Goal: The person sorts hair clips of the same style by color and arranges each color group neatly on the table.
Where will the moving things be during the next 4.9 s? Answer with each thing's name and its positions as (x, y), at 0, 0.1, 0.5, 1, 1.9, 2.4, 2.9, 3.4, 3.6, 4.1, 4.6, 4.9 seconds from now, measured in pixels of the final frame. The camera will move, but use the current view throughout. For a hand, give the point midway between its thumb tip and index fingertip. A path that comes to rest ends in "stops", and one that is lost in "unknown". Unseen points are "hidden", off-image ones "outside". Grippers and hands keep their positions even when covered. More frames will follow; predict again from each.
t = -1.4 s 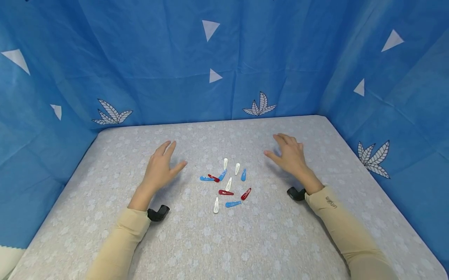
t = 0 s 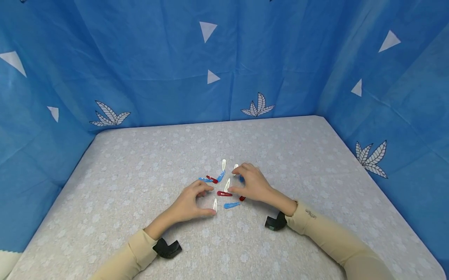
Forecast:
white hair clip: (215, 205) (215, 205) (215, 205) (215, 206) (215, 205) (215, 205) (215, 205) (215, 203) (213, 198) (202, 162) (207, 143) (211, 143)
white hair clip: (227, 185) (227, 185) (227, 185) (227, 185) (228, 185) (227, 185) (228, 185) (227, 185) (229, 178) (235, 152) (227, 139) (225, 142)
left hand: (214, 203) (215, 204) (215, 208) (215, 209) (216, 209) (217, 210) (217, 209) (216, 207) (214, 200) (203, 163) (207, 143) (211, 143)
right hand: (230, 183) (229, 184) (230, 185) (229, 186) (228, 188) (228, 188) (228, 188) (227, 187) (229, 181) (234, 154) (226, 139) (224, 142)

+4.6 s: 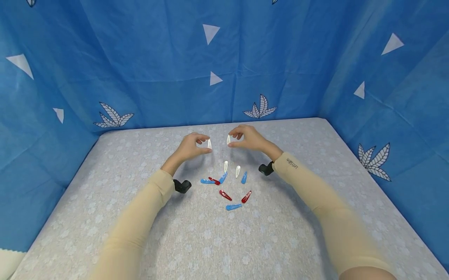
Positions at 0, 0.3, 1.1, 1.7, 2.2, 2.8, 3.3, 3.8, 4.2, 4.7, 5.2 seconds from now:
white hair clip: (209, 144) (213, 144) (217, 149) stops
white hair clip: (229, 140) (227, 143) (223, 150) stops
left hand: (209, 144) (213, 144) (217, 150) (217, 152) (217, 150) (213, 148) (214, 148) stops
right hand: (228, 141) (226, 144) (222, 151) (221, 153) (222, 151) (228, 153) (230, 157) (226, 161) (225, 163) (224, 165) (223, 167)

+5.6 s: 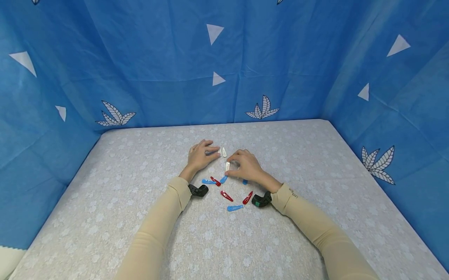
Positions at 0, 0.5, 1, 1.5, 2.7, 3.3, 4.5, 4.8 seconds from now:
white hair clip: (227, 166) (228, 166) (231, 161) (233, 148) (230, 149) stops
right hand: (225, 168) (226, 168) (229, 162) (231, 149) (228, 149) (228, 151) (230, 150) (236, 152)

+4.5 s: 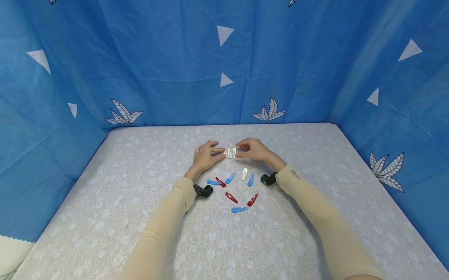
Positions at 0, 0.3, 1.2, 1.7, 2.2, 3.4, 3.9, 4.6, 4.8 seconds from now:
white hair clip: (245, 173) (245, 173) (245, 173) (245, 174) (245, 173) (245, 173) (247, 168) (247, 146) (245, 143)
right hand: (236, 151) (242, 153) (246, 170) (243, 175) (243, 176) (244, 175) (245, 169) (245, 147) (244, 143)

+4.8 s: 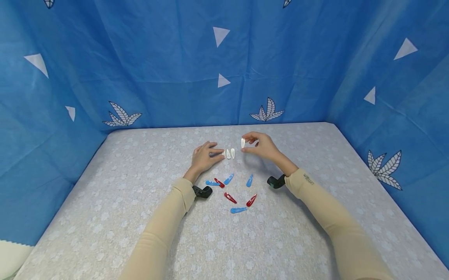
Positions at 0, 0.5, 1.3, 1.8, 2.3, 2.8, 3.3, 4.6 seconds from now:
white hair clip: (243, 143) (240, 145) (238, 150) stops
right hand: (242, 144) (239, 146) (237, 151) (236, 153) (236, 153) (237, 154) (237, 153) (252, 167)

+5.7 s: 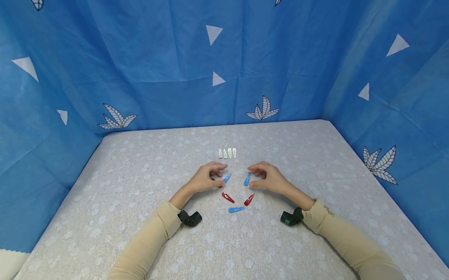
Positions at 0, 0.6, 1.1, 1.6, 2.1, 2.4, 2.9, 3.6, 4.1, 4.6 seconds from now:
blue hair clip: (227, 178) (226, 178) (227, 178) (226, 179) (227, 179) (226, 179) (227, 177) (217, 162) (219, 162) (222, 164)
blue hair clip: (247, 180) (247, 180) (247, 180) (247, 180) (247, 180) (247, 179) (249, 177) (243, 162) (230, 160) (228, 164)
left hand: (225, 175) (228, 178) (228, 178) (228, 179) (228, 179) (228, 179) (228, 178) (217, 162) (219, 162) (222, 165)
right hand: (248, 178) (247, 180) (247, 182) (246, 182) (246, 182) (246, 181) (248, 177) (241, 163) (229, 160) (227, 164)

